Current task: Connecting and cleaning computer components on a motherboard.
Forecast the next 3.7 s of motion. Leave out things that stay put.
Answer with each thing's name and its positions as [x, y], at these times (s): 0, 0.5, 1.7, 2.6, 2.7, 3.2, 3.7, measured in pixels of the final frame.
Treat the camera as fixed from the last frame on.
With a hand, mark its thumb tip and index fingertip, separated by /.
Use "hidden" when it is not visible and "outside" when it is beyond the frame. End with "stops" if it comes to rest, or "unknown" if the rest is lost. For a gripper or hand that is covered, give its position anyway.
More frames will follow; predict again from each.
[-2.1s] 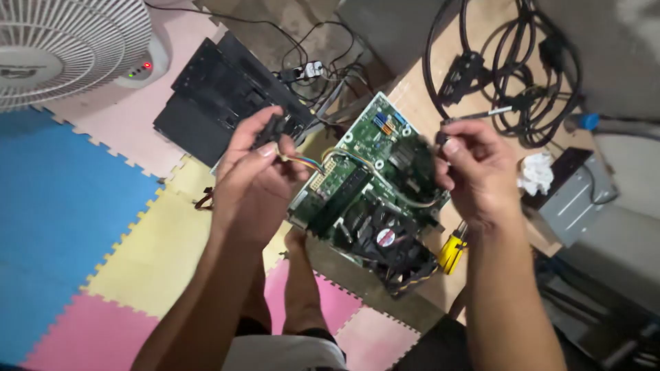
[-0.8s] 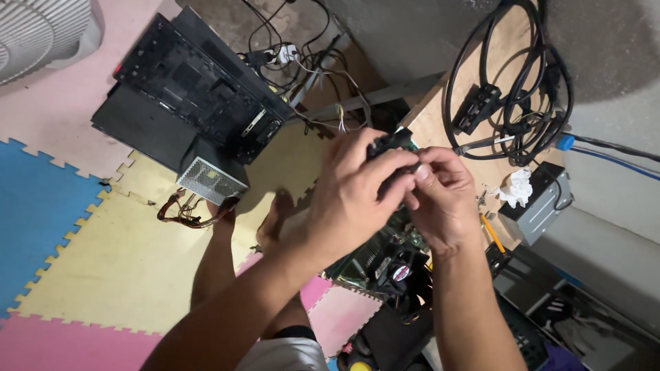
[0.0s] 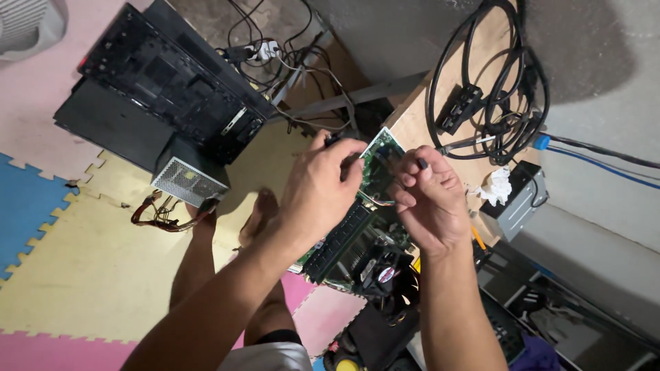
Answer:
multicolored SATA power cable: [379, 200] [374, 194] [374, 199] [398, 196] [401, 196] [396, 196] [443, 232]
left hand: [361, 161]/[360, 143] [363, 159]/[364, 146] [366, 161]/[365, 144] [379, 160]/[373, 147] [379, 159]/[373, 146] [378, 159]/[378, 149] [325, 132]/[335, 79]
right hand: [427, 172]/[423, 155] [388, 157]/[389, 147] [384, 155]/[390, 145] [414, 144]/[416, 130] [394, 151]/[396, 132] [392, 150]/[396, 131] [468, 196]/[466, 181]

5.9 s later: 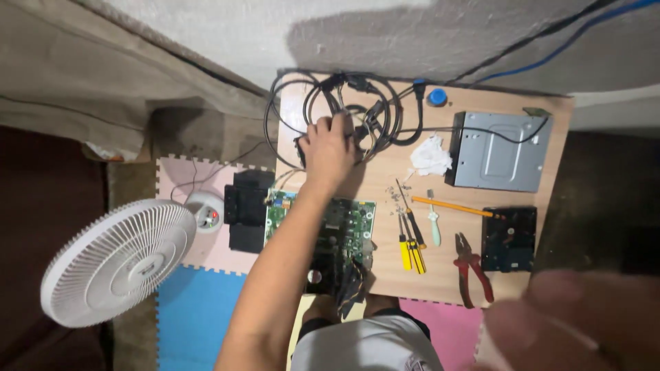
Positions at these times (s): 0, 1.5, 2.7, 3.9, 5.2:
multicolored SATA power cable: [289, 175] [344, 130] [303, 171] stops
coiled black power cord: [340, 108] [339, 103] [484, 74] [136, 321] [217, 228]
left hand: [352, 144]/[342, 120] [373, 155]/[350, 150] [384, 156]/[332, 92] [51, 340]/[67, 355] [200, 248]/[191, 238]
right hand: [437, 280]/[404, 207] [389, 114]/[387, 106] [589, 149]/[592, 147] [129, 315]/[131, 280] [242, 250]/[246, 241]

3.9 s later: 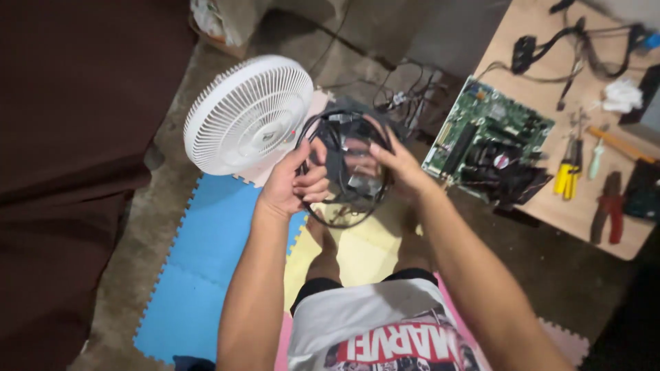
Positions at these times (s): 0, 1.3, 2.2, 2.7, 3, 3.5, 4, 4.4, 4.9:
multicolored SATA power cable: [547, 79] [547, 79] [547, 79] [568, 67] [620, 63] [616, 62] [604, 58] [611, 68] [628, 64]
coiled black power cord: [343, 168] [358, 141] [338, 125] stops
black SATA data cable with white label: [575, 70] [575, 70] [575, 70] [575, 70] [575, 70] [575, 70] [575, 70] [575, 70] [630, 87]
black front-panel port module with cables: [524, 55] [524, 55] [543, 50] outside outside outside outside outside outside
left hand: [302, 138]/[314, 160] [345, 147]/[338, 133] [627, 42]/outside outside outside outside outside [650, 22]/[640, 17] [639, 8]/outside
right hand: [371, 148]/[366, 119] [373, 167]/[375, 161] outside [653, 71]/outside outside outside outside outside [659, 75]/outside

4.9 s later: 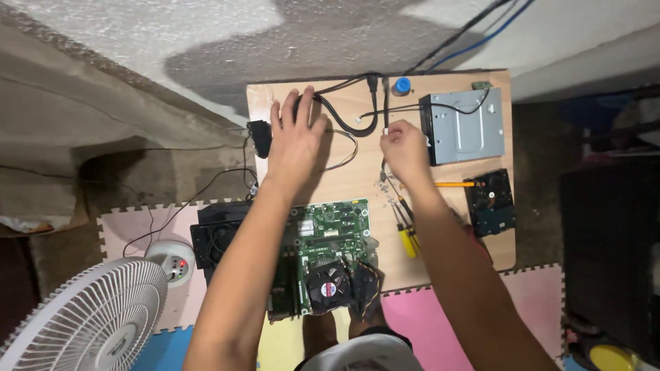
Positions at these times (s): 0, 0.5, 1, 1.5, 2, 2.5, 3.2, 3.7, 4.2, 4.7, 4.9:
multicolored SATA power cable: [351, 153] [318, 167] stops
black SATA data cable with white label: [386, 131] [431, 206] [487, 213] [569, 211] [566, 200] [602, 223] outside outside outside outside outside
hard disk drive: [491, 203] [491, 203] [491, 203] [491, 203] [484, 189] [502, 228] [298, 277] [207, 326] [188, 338] [176, 367] [179, 366]
left hand: [316, 136]/[322, 116] [403, 149]/[403, 161] [429, 149]/[435, 150] [512, 185]/[505, 181] [461, 192]/[450, 185] [506, 232]/[492, 221] [290, 285]/[284, 265] [194, 330]/[200, 306] [192, 351]/[179, 321] outside/[168, 348] outside/[166, 343]
right hand: [384, 137]/[387, 133] [411, 214]/[409, 213] [455, 219]/[453, 227] [527, 215]/[522, 210] [509, 195]/[514, 193] [549, 224]/[528, 212] outside outside [270, 355]/[264, 356] outside outside

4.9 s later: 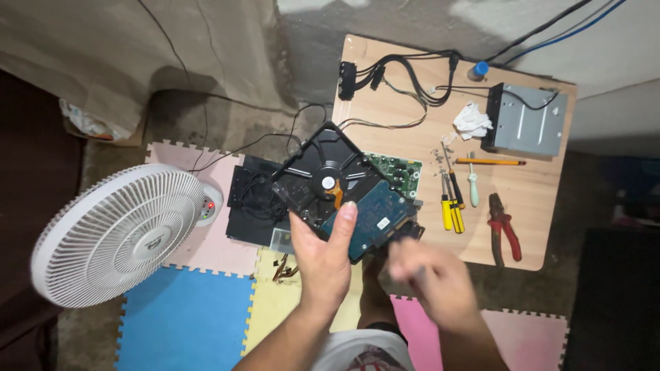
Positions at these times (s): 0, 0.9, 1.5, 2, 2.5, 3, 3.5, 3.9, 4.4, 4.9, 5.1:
black SATA data cable with white label: [418, 273] [398, 232] [410, 242] [413, 249] [417, 242] [423, 237] [414, 233] [402, 200] [424, 254] [369, 127] [380, 117]
hard disk drive: [343, 192] [344, 176] [355, 184] [356, 184] [351, 181] [352, 182] [345, 177] [287, 140] [330, 163] [351, 234] [352, 233]
left hand: [349, 207]/[326, 181] [357, 198]/[328, 172] [371, 208]/[341, 179] [367, 208]/[340, 179] [362, 202]/[332, 176] [367, 205]/[332, 179] [350, 188]/[328, 170] [282, 148]/[273, 130] [343, 193]/[273, 156] [352, 227]/[336, 215] [345, 219]/[343, 214]
right hand: [416, 263]/[395, 264] [404, 234]/[391, 242] [414, 241]/[399, 250] [414, 249]/[399, 255] [402, 250]/[408, 232] [403, 240]/[411, 226] [396, 232]/[405, 216] [443, 196]/[438, 184] [382, 164]/[369, 137] [419, 170]/[396, 183] [419, 166]/[399, 160]

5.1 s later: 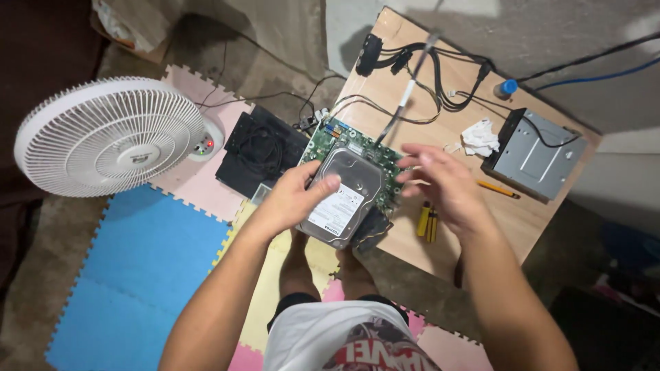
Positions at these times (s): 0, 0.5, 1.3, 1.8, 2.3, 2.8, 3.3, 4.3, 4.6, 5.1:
multicolored SATA power cable: [417, 121] [417, 121] [396, 74] [406, 59] [410, 58] [408, 52] [448, 38] [448, 38] [432, 35] [496, 18]
black SATA data cable with white label: [406, 95] [568, 113] [480, 141] [470, 118] [462, 111] [438, 103] hidden hidden hidden hidden
hard disk drive: [340, 198] [421, 123] [400, 103] [391, 88] [393, 85] [393, 80] [394, 84] [404, 88] [400, 90] [415, 90]
black front-panel port module with cables: [369, 55] [369, 55] [369, 55] [369, 55] [369, 55] [369, 55] [396, 10] [414, 5] [410, 10] [404, 16]
left hand: [338, 183]/[337, 180] [367, 91]/[360, 64] [377, 84]/[374, 81] [377, 100]/[374, 69] [377, 101]/[377, 68] [373, 78]/[366, 47] [393, 45]/[389, 34] [393, 52]/[403, 35] [401, 27]/[407, 16] outside
right hand: [426, 157]/[409, 147] [453, 135]/[463, 113] [424, 116]/[422, 110] [409, 105]/[411, 112] [483, 111]/[480, 105] [429, 116]/[433, 103] [397, 123]/[406, 78] [404, 124]/[409, 81] [409, 130]/[403, 84] [414, 134]/[410, 90]

